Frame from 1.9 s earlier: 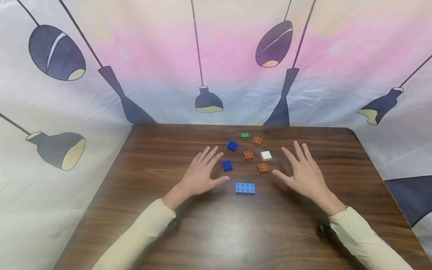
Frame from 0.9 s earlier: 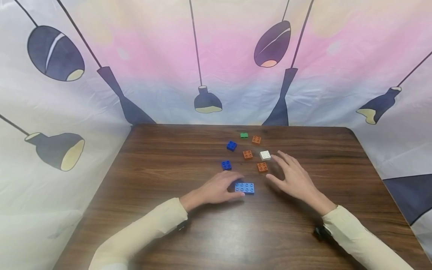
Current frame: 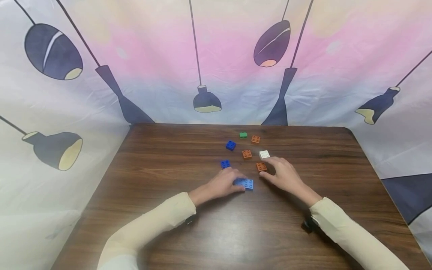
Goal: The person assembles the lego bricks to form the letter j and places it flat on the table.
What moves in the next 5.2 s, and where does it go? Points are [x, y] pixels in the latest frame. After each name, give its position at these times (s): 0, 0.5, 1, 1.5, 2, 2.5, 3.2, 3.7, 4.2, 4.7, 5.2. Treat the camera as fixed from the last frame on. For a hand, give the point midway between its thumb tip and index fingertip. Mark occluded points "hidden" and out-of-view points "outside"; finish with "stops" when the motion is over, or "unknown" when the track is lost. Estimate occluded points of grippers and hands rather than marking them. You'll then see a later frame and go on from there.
light blue 2x4 lego brick: [244, 184] [245, 178] stops
orange 2x2 lego brick: [261, 167] [261, 166] [262, 167] [261, 168] [258, 171] stops
left hand: [242, 185] [242, 178] [242, 176] [243, 175] [243, 175] [242, 175] [242, 176] [242, 176] [242, 176] [242, 176] [235, 166]
right hand: [257, 166] [255, 167] [256, 167] [255, 168] [251, 172] [249, 173] [248, 174] stops

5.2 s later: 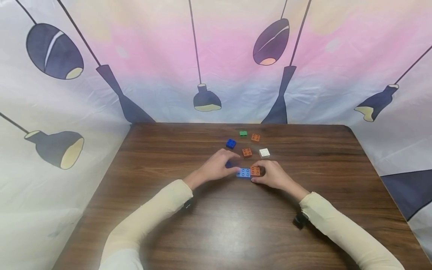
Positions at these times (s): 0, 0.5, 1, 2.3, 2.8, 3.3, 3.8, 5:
dark blue 2x2 lego brick: [225, 161] [225, 161] [225, 162] [232, 168] [234, 169] stops
left hand: [235, 164] [225, 163] [222, 164] [231, 170] [233, 171] [234, 172] stops

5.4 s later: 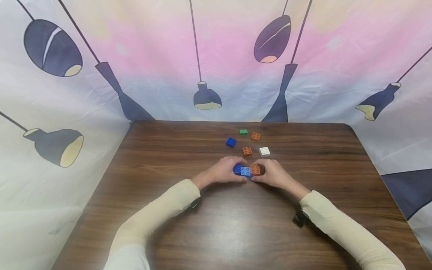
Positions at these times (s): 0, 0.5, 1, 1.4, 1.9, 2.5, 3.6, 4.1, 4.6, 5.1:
white 2x2 lego brick: [265, 151] [265, 151] [265, 151] [265, 151] [265, 151] [265, 151] [261, 154] [259, 161] [257, 165] [257, 167]
right hand: [247, 173] [255, 171] [261, 155] [260, 150] [259, 151] [259, 152] [254, 155] [251, 162] [250, 167] [249, 168]

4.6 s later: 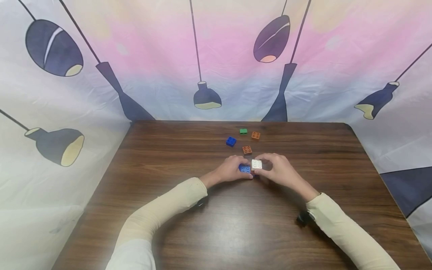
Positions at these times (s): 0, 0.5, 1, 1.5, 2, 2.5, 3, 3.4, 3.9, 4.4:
right hand: [250, 166] [249, 167] [248, 168] [249, 168] [248, 167] [249, 168] [248, 168] [249, 168] [249, 168] [259, 163]

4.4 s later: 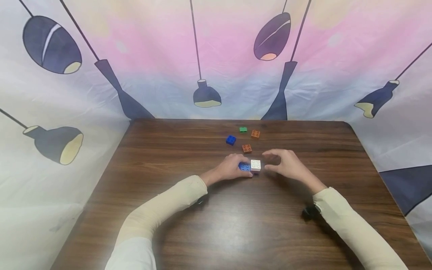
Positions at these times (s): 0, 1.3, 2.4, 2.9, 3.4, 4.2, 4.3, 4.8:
orange 2x2 lego brick: [247, 149] [247, 149] [249, 148] [252, 146] [255, 145] [257, 157] [257, 159] [257, 161]
right hand: [259, 161] [243, 147] [243, 149] [246, 146] [248, 146] [249, 158] [250, 159] [250, 162]

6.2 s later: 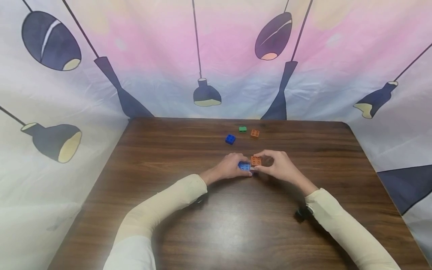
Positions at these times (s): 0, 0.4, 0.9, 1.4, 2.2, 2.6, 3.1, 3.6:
right hand: [249, 162] [254, 158] [260, 145] [256, 136] [250, 133] [250, 133] [252, 133] [253, 134]

